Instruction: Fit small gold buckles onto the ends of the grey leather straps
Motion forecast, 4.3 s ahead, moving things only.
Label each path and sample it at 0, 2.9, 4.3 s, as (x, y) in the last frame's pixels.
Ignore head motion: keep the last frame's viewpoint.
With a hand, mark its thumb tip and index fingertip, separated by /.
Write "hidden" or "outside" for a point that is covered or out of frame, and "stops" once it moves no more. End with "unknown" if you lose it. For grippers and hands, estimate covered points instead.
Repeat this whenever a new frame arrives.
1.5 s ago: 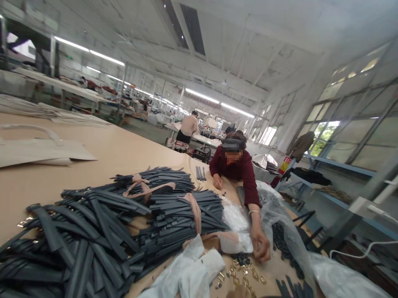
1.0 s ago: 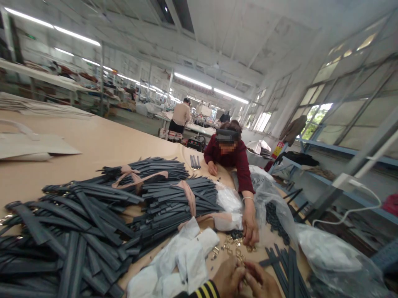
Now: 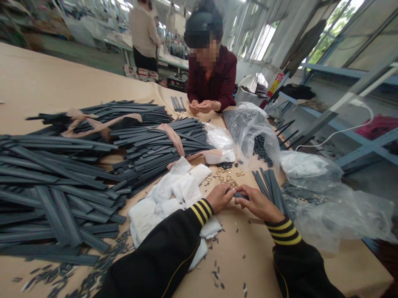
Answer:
grey leather strap: (240, 195) (231, 180) (252, 183)
left hand: (236, 190)/(233, 197) (218, 176)/(219, 180) (229, 187)/(228, 193)
right hand: (238, 200)/(236, 195) (235, 188)/(237, 193) (262, 174)/(262, 176)

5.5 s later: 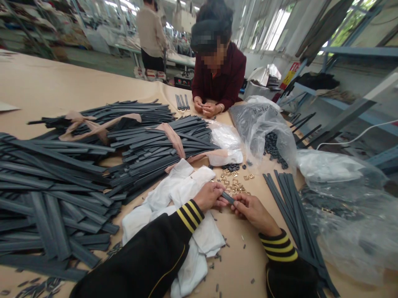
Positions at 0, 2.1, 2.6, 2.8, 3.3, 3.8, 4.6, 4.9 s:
grey leather strap: (229, 199) hidden hidden hidden (251, 185) (255, 185) (253, 183) (247, 186)
left hand: (224, 189)/(225, 190) (214, 168)/(213, 170) (218, 167)/(217, 168) (217, 169)/(216, 170) (238, 172)/(238, 171) (229, 171)/(230, 172) (236, 180)/(233, 182) (235, 181)/(237, 183)

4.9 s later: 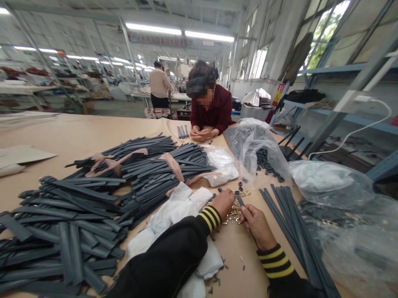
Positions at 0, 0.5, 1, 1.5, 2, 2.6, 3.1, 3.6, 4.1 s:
grey leather strap: (241, 203) (233, 206) (234, 220) (229, 216) (234, 208) (232, 210) (241, 208) (238, 210) (241, 210)
small dark keeper loop: hidden (227, 203) (233, 220) (228, 215) hidden hidden hidden hidden hidden
left hand: (231, 200)/(234, 202) (229, 201)/(225, 204) (236, 217)/(230, 215) (239, 217)/(237, 223) (211, 203)/(211, 206) (216, 205)/(219, 203) (238, 217)/(234, 213) (231, 212)/(231, 211) (232, 217)/(235, 216)
right hand: (241, 207)/(239, 214) (236, 211)/(238, 222) (236, 221)/(236, 233) (232, 215)/(231, 221) (237, 214)/(236, 220) (234, 215)/(233, 221) (236, 212)/(234, 216) (232, 216)/(232, 215) (236, 216)/(237, 217)

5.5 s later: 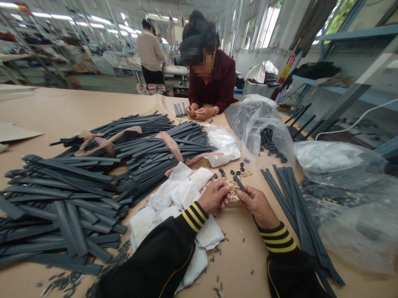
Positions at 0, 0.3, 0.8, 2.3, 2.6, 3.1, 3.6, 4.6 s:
grey leather strap: (239, 185) (242, 188) (236, 191) (237, 199) (233, 196) (229, 191) (228, 190) (233, 195)
small gold buckle: (232, 188) (234, 191) (231, 188) (232, 194) (238, 202) (233, 196) (233, 196) hidden
left hand: (233, 186)/(229, 191) (236, 191)/(233, 196) (232, 184)/(229, 190) (232, 190)/(228, 195) (237, 195)/(234, 199) (237, 194)/(235, 202) (234, 192)/(232, 197) (237, 197)/(243, 197)
right hand: (239, 192)/(239, 196) (236, 192)/(239, 200) (241, 191)/(238, 192) (242, 202)/(242, 203) (240, 200)/(241, 202) (235, 197)/(235, 193) (236, 197)/(236, 198) (237, 194)/(243, 194)

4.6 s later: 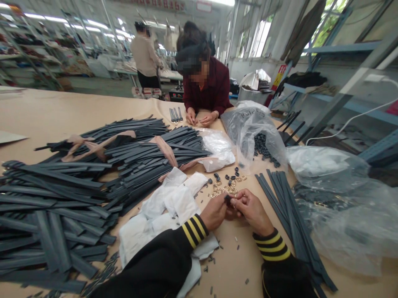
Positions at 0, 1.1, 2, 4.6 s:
grey leather strap: (228, 200) (232, 209) (231, 204) hidden
left hand: (232, 202)/(237, 202) (233, 203)/(227, 206) (226, 199)/(224, 204) (224, 192)/(224, 196)
right hand: (232, 199)/(238, 200) (234, 208)/(238, 215) (229, 181)/(233, 186) (223, 194)/(220, 196)

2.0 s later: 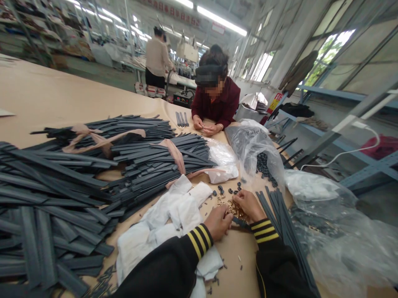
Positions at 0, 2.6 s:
left hand: (233, 215)/(231, 220) (233, 207)/(230, 211)
right hand: (234, 196)/(237, 201) (233, 210)/(228, 211)

